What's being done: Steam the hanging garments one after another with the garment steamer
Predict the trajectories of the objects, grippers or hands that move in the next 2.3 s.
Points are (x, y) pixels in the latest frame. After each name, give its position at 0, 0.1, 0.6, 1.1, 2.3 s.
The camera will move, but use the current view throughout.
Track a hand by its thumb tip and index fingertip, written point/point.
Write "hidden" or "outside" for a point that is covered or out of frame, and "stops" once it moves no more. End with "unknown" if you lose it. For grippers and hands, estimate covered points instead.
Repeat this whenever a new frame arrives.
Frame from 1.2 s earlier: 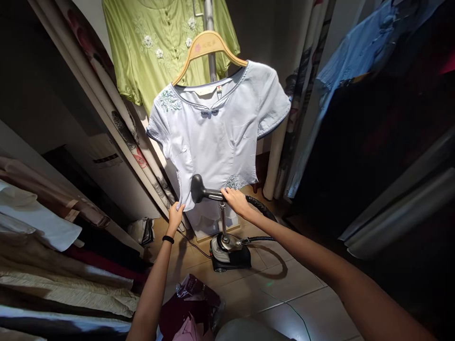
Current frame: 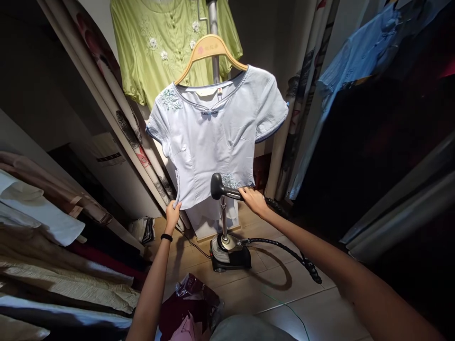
black garment steamer nozzle: (224, 189) (228, 189) (211, 188) (206, 191) hidden
right hand: (247, 195)/(242, 193) (251, 195)/(246, 192) (233, 194)/(230, 193) (230, 196)/(225, 193) unknown

